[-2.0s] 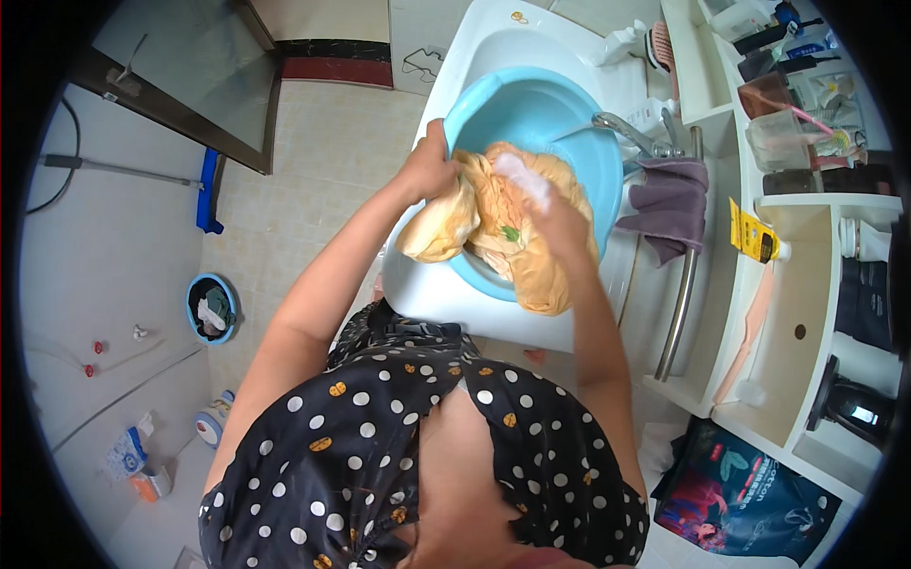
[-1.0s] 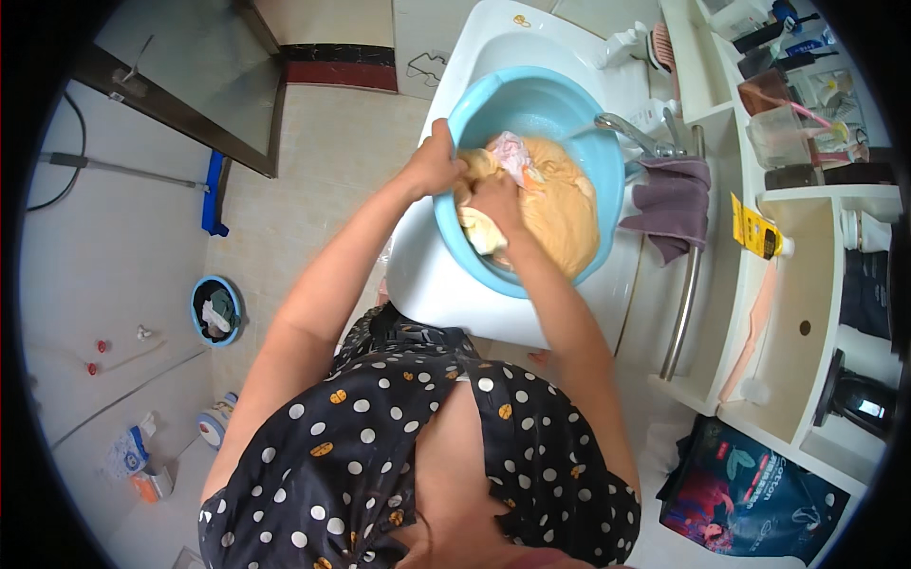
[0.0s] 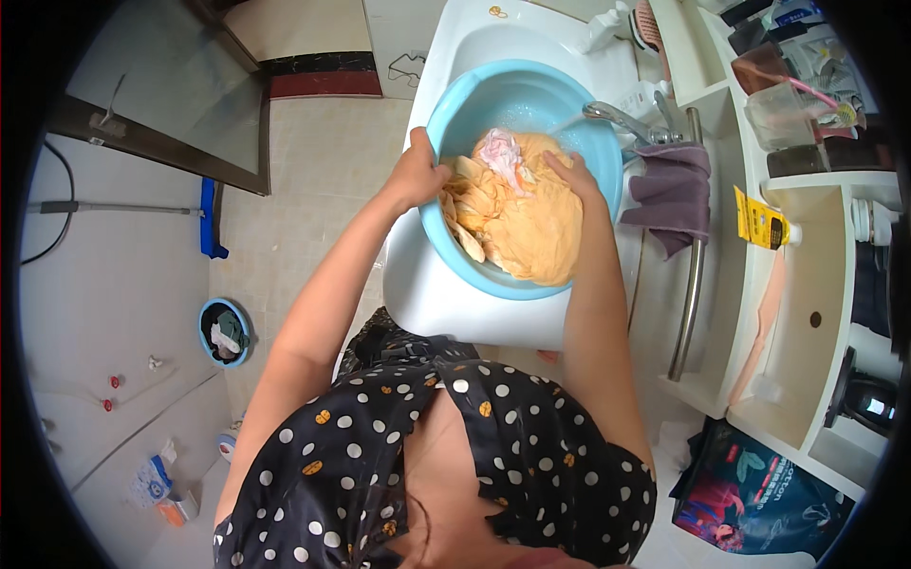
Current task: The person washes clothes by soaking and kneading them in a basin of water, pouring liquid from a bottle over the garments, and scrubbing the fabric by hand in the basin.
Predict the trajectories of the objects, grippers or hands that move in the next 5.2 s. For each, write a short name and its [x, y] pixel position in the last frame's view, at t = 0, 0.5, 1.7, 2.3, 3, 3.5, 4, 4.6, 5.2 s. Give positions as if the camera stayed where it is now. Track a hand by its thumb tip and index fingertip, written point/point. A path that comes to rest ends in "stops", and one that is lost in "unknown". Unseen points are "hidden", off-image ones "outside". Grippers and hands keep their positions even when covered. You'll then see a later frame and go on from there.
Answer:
large peach garment: [537, 220] [527, 219] [505, 205] [506, 206] [524, 206] [524, 206] [521, 232] [490, 225] [497, 228]
yellow garment with leaf print: [467, 211] [467, 211] [467, 211] [467, 211] [467, 211] [467, 211] [574, 201] [569, 209] [562, 187]
left hand: [445, 164]/[425, 140] [444, 161]/[426, 135] [434, 156]/[424, 131] [429, 163]/[421, 137] [435, 146]/[426, 126] [436, 138]/[416, 133] [528, 173]/[517, 115] [437, 216]/[446, 201] [478, 237]/[474, 228]
right hand: [550, 148]/[570, 154] [450, 184]/[453, 176] [517, 172]/[532, 164] [494, 145]/[498, 149] [596, 213]/[611, 214] [608, 247]/[613, 245] [571, 202]/[591, 189] [576, 203]/[578, 199] [575, 191]/[596, 173]

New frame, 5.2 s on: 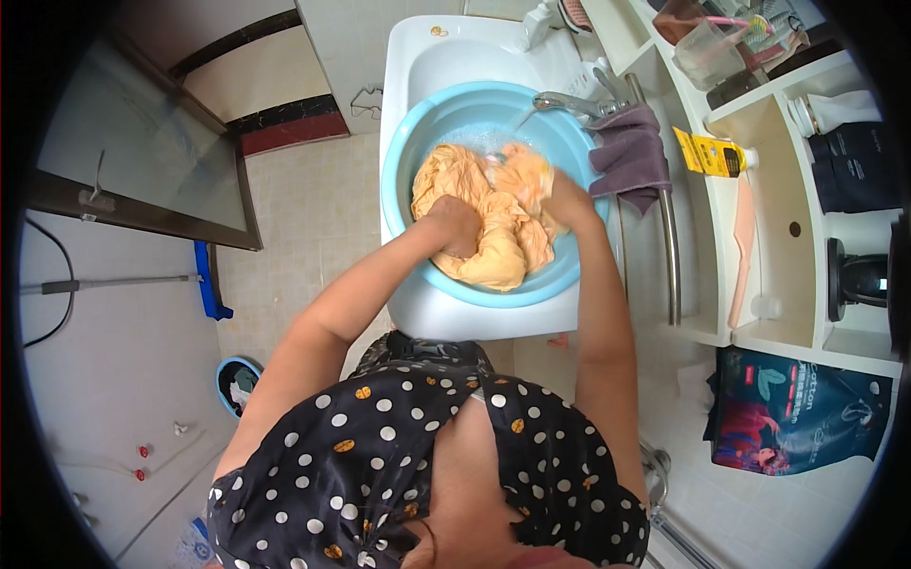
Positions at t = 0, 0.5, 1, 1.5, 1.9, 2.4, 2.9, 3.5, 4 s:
yellow garment with leaf print: [530, 178] [542, 193] [524, 169] [499, 168] [502, 186] [498, 181] [497, 159] [483, 181] [513, 185]
left hand: [463, 242]/[458, 235] [461, 255]/[456, 247] [476, 246]/[469, 229] [496, 139]/[524, 158] [471, 136]/[490, 146] [480, 170]/[475, 155] [463, 127]/[453, 121] [464, 131]/[483, 144] [486, 112]/[460, 103]
right hand: [543, 179]/[559, 158] [488, 185]/[501, 152] [521, 192]/[548, 172] [455, 189]/[464, 177] [520, 144]/[527, 141] [541, 82]/[575, 60] [521, 191]/[539, 172] [461, 181]/[483, 170] [567, 172]/[571, 173]

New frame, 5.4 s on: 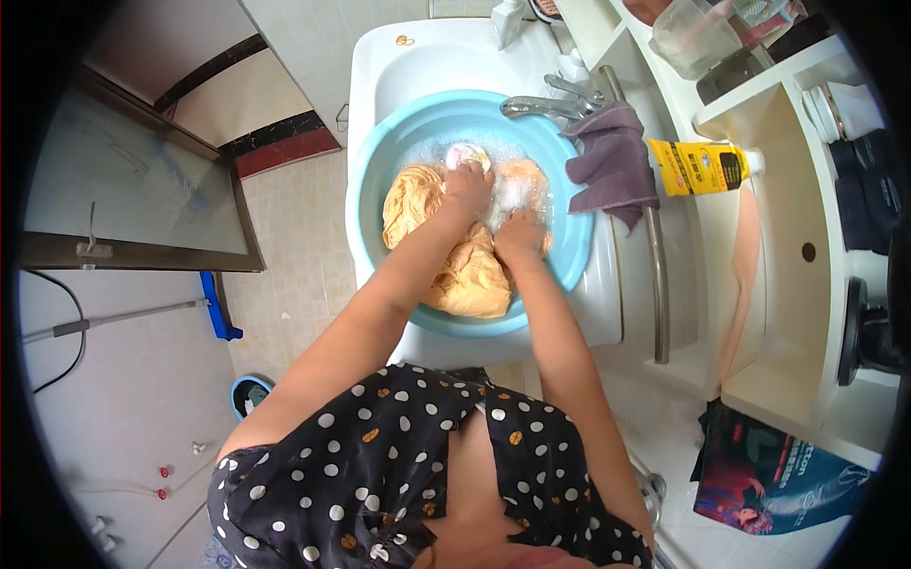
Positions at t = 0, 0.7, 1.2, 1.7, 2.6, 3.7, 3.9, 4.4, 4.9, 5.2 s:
yellow garment with leaf print: [480, 171] [462, 180] [468, 204] [472, 210] [437, 192] [457, 185] [454, 137] [460, 80] [493, 149] [451, 159]
left hand: [484, 182]/[484, 169] [398, 146]/[425, 142] [456, 166]/[469, 161] [462, 177]/[478, 180] [434, 167]/[451, 166] [405, 116]/[443, 104] [367, 86]/[385, 64] outside [503, 160]/[480, 119] [400, 120]/[416, 111]
right hand: [499, 224]/[505, 215] [510, 197]/[513, 182] [469, 172]/[481, 173] [492, 165]/[496, 170] [408, 226]/[421, 214] [484, 166]/[474, 155] [501, 103]/[511, 109] outside [500, 80]/[501, 78] [523, 124]/[538, 116]

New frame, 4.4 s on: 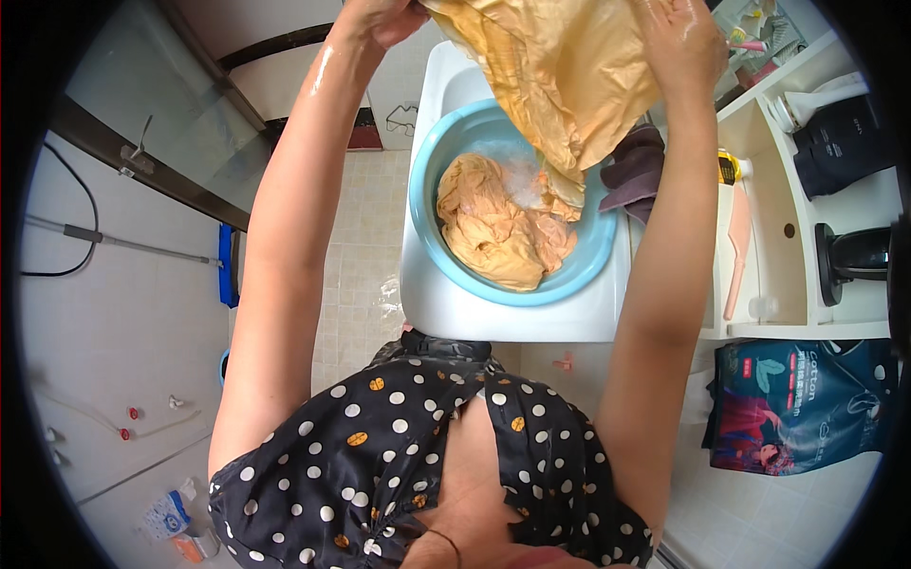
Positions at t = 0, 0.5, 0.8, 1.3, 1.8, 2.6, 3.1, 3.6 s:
yellow garment with leaf print: [555, 71] [549, 144] [509, 151] [528, 188] [533, 188] [519, 200] [516, 206] [493, 189]
left hand: outside [556, 152]/[538, 123] [469, 114]/[483, 110] [519, 198]/[528, 175] [519, 188]/[519, 165] [519, 164]/[531, 175] [499, 158]/[507, 162] [493, 154]/[492, 152]
right hand: outside [565, 90]/[564, 91] [574, 130]/[585, 126] [533, 231]/[541, 201] [524, 225]/[537, 224] [534, 176]/[540, 181] [553, 195]/[560, 194] [475, 209]/[496, 200]

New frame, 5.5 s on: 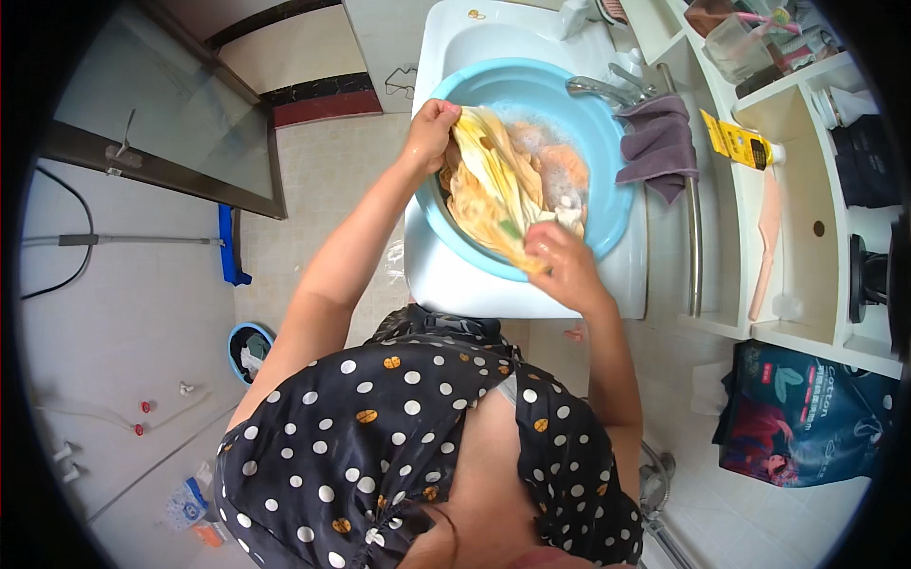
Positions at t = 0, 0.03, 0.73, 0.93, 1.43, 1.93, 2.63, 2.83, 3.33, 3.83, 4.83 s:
large peach garment: [473, 211] [473, 211] [473, 211] [473, 211] [473, 211] [473, 211] [473, 211] [473, 211] [507, 215] [499, 210] [509, 213]
yellow garment with leaf print: [498, 178] [503, 178] [585, 146] [565, 167] [544, 147] [522, 137] [553, 154] [549, 148] [541, 131] [560, 174] [564, 158]
left hand: [464, 108]/[461, 108] [466, 103]/[466, 105] [552, 78]/[552, 66] [540, 107]/[548, 90] [529, 156]/[538, 133] [510, 165]/[519, 137] [504, 149]/[502, 145] [508, 155]/[511, 149] [516, 174]/[520, 166] [516, 178]/[512, 170] [516, 178]/[510, 173]
right hand: [529, 260]/[533, 241] [527, 276]/[530, 256] [630, 140]/[621, 136] [588, 156]/[612, 143] [535, 184]/[549, 152] [540, 179]/[547, 156] [530, 171]/[533, 178] [534, 169]/[536, 174] [522, 157]/[518, 134] [524, 136]/[533, 144] [529, 137]/[538, 130]

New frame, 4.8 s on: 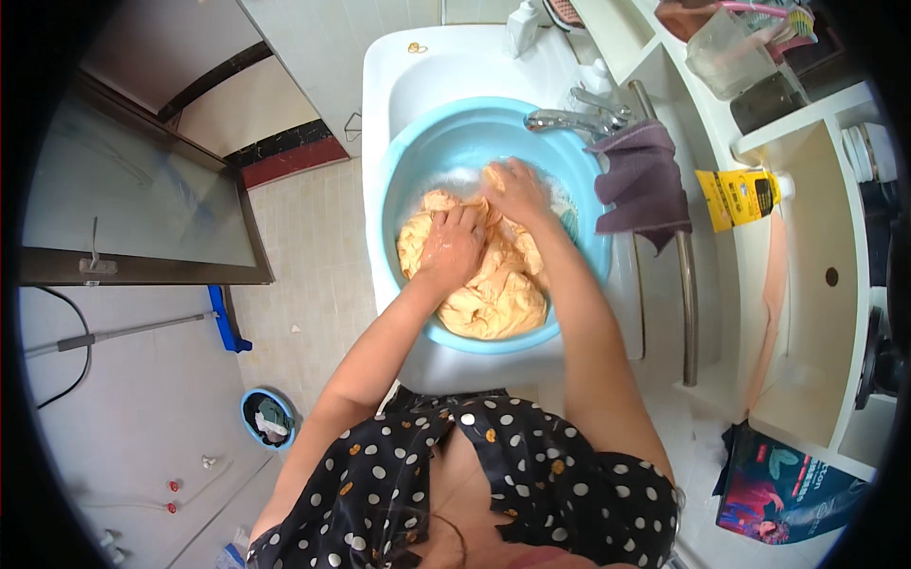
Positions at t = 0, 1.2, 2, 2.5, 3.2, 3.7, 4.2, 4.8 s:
large peach garment: [481, 279] [474, 272] [508, 272] [488, 252] [484, 265] [497, 250] [506, 251] [491, 253]
yellow garment with leaf print: [534, 196] [543, 199] hidden hidden [467, 198] [452, 146] [476, 167] [466, 175]
left hand: [483, 238]/[477, 231] [451, 216]/[437, 204] [428, 85]/[434, 92] [442, 207]/[444, 218] [442, 180]/[443, 182] [419, 57]/[435, 59] [466, 175]/[446, 141] [392, 197]/[379, 186]
right hand: [492, 180]/[501, 167] [484, 206]/[483, 177] [586, 116]/[570, 133] [545, 228]/[532, 205] [507, 262]/[513, 224] [573, 243]/[588, 230] [477, 269]/[470, 241] [579, 231]/[596, 230]

